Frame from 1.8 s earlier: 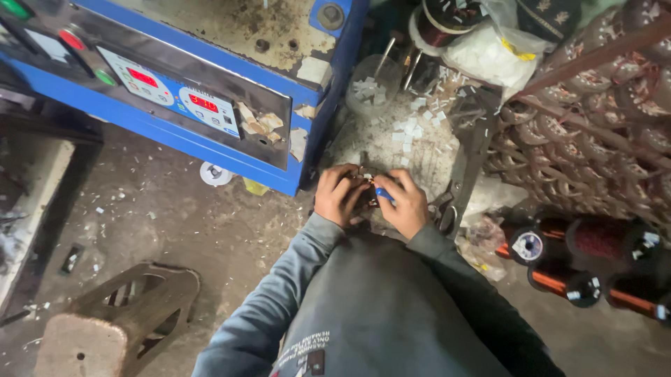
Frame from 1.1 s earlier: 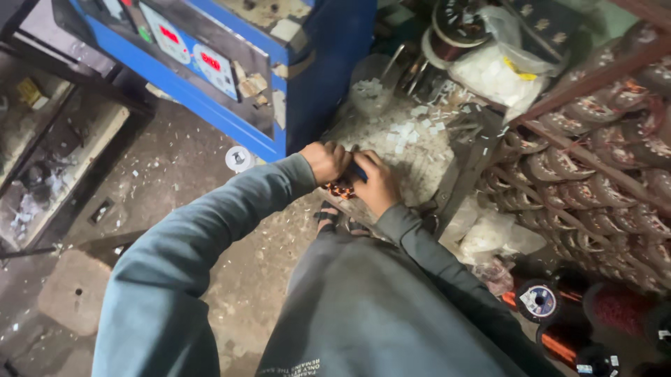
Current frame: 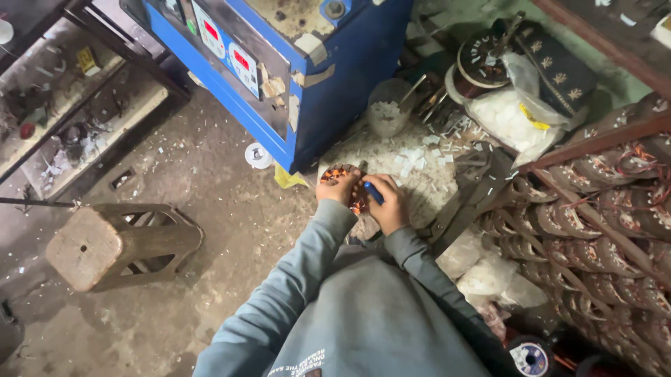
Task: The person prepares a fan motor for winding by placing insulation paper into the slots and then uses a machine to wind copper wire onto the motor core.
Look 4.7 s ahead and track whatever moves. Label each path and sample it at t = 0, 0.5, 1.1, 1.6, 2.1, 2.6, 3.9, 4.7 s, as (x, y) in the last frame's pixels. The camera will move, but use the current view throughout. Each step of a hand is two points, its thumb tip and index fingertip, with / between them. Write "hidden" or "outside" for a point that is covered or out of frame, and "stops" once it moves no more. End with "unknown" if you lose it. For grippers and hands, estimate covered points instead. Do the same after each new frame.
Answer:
copper-wound fan motor stator: (346, 188) (348, 191) (364, 196) (360, 193) (354, 193) (355, 191) (352, 181) (350, 182)
blue-handled screwdriver: (371, 191) (375, 192) (388, 190) (379, 178) (375, 178) (378, 188) stops
left hand: (357, 172)/(356, 179) (355, 172)/(358, 181) (363, 182)/(363, 169) (357, 164)/(357, 159) (370, 172)/(366, 169) (341, 154)/(344, 146) (352, 159)/(351, 167) (348, 161)/(352, 168)
right hand: (371, 195)/(367, 177) (372, 192)/(368, 176) (377, 190)/(381, 179) (374, 182)/(375, 166) (368, 179)/(371, 161) (372, 187)/(374, 174) (369, 188)/(367, 171) (368, 183)/(368, 168)

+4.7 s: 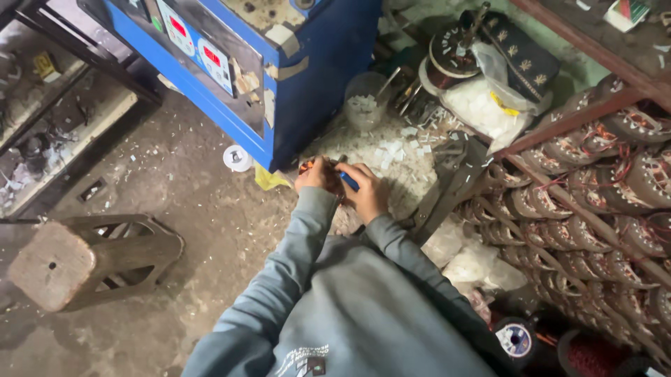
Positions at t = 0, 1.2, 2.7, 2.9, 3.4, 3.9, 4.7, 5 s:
copper-wound fan motor stator: (325, 179) (334, 181) (327, 168) (325, 168) (325, 169) (330, 178) (333, 174) (335, 170)
left hand: (323, 159)/(327, 165) (334, 157)/(340, 170) (329, 167)/(331, 157) (326, 167)/(329, 156) (333, 177)/(336, 147) (338, 177)/(342, 160) (339, 179)/(342, 158) (338, 172)/(342, 154)
right hand: (341, 178)/(339, 164) (355, 183)/(350, 166) (347, 170)/(352, 162) (342, 176)/(347, 167) (335, 175)/(341, 169) (349, 180)/(352, 175) (342, 184)/(347, 175) (344, 181)/(351, 171)

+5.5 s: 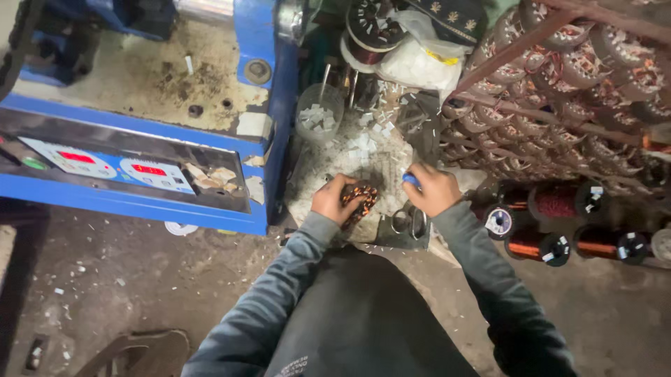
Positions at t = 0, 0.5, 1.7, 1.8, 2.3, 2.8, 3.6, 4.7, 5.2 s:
copper-wound fan motor stator: (359, 199) (363, 202) (383, 205) (387, 204) (365, 212) (355, 219) (348, 220) (348, 216) (349, 213)
blue-handled screwdriver: (411, 180) (420, 176) (394, 169) stops
small white insulation paper piece: hidden hidden hidden hidden (390, 203) (369, 214) (355, 224) (355, 217) hidden
left hand: (363, 199)/(356, 181) (364, 206)/(354, 188) (383, 219)/(383, 186) (386, 212)/(387, 184) (365, 220)/(354, 201) (347, 225)/(345, 218) (346, 229)/(340, 223) (346, 229)/(347, 220) (357, 227)/(359, 205)
right hand: (405, 182)/(412, 173) (408, 176)/(419, 175) (404, 192)/(396, 173) (407, 186)/(401, 171) (395, 205)/(396, 201) (377, 216)/(377, 213) (367, 228)/(361, 227) (362, 231)/(354, 221) (360, 223)/(358, 221)

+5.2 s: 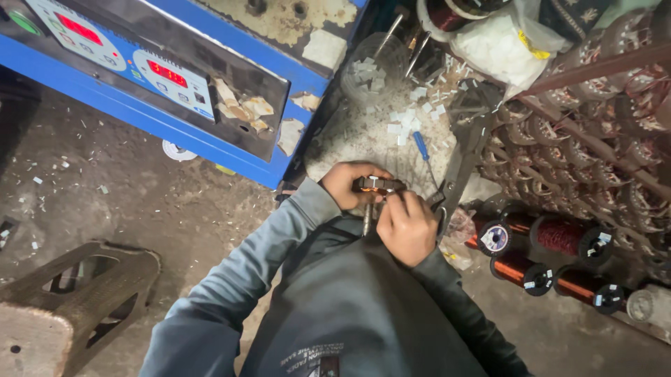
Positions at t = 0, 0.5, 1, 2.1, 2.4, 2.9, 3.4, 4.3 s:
copper-wound fan motor stator: (379, 185) (382, 185) (386, 184) (386, 168) (385, 168) (392, 173) (394, 192) (382, 196)
small white insulation paper piece: hidden hidden hidden hidden hidden (409, 175) (398, 185) (380, 203)
left hand: (381, 202)/(390, 179) (379, 195)/(391, 172) (380, 194)/(374, 183) (392, 171)/(379, 157) (389, 173)/(380, 159) (395, 179)/(382, 161) (397, 202)/(390, 183) (382, 215)/(376, 189)
right hand: (390, 200)/(389, 198) (400, 210)/(393, 191) (395, 209)/(392, 196) (406, 186)/(403, 169) (402, 184)/(399, 168) (414, 181)/(421, 162) (392, 205)/(403, 179) (426, 162)/(439, 159)

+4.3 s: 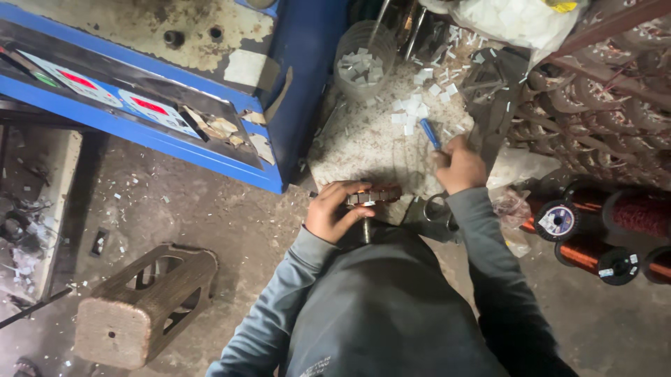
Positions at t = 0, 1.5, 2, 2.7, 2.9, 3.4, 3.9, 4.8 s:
copper-wound fan motor stator: (370, 196) (358, 198) (363, 197) (366, 191) (368, 189) (365, 182) (363, 179) (359, 184)
blue-handled screwdriver: (434, 141) (408, 228) (396, 195) (425, 182) (457, 202) (401, 218) (378, 211) (379, 209)
left hand: (371, 215)/(364, 189) (364, 211)/(357, 188) (365, 209)/(359, 186) (368, 207)/(359, 183) (372, 205)/(363, 179) (370, 197)/(362, 174) (364, 193)/(359, 172) (363, 199)/(357, 177)
right hand: (435, 152)/(450, 147) (381, 206)/(386, 208) (372, 210)/(381, 183) (408, 187)/(401, 182) (434, 192)/(436, 182) (399, 227)/(403, 208) (374, 214)/(379, 220) (377, 220)/(382, 232)

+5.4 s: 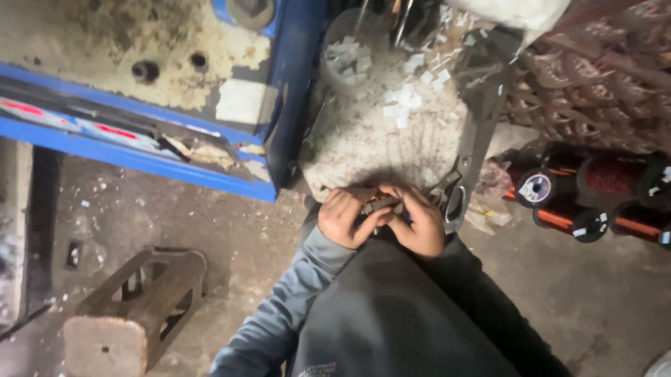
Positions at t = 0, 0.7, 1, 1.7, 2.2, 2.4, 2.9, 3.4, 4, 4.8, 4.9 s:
blue-handled screwdriver: (407, 218) (419, 219) (413, 222) (445, 242) (440, 250) (440, 254) (443, 253) (407, 228) (403, 222) (415, 244) (421, 241)
left hand: (384, 209)/(375, 191) (386, 237)/(370, 212) (385, 238)/(369, 213) (386, 238)/(370, 213) (388, 236)/(372, 211) (387, 236)/(372, 211) (389, 236)/(375, 212) (385, 237)/(383, 209) (387, 237)/(385, 212) stops
right hand: (381, 212)/(386, 185) (409, 217)/(406, 190) (425, 239)/(415, 215) (434, 246)/(439, 236) (433, 252)/(434, 237) (431, 255)/(429, 241) (432, 253)/(431, 240) (393, 231)/(399, 201) (387, 221)/(403, 212) (395, 240)/(400, 237) (401, 230)/(404, 234)

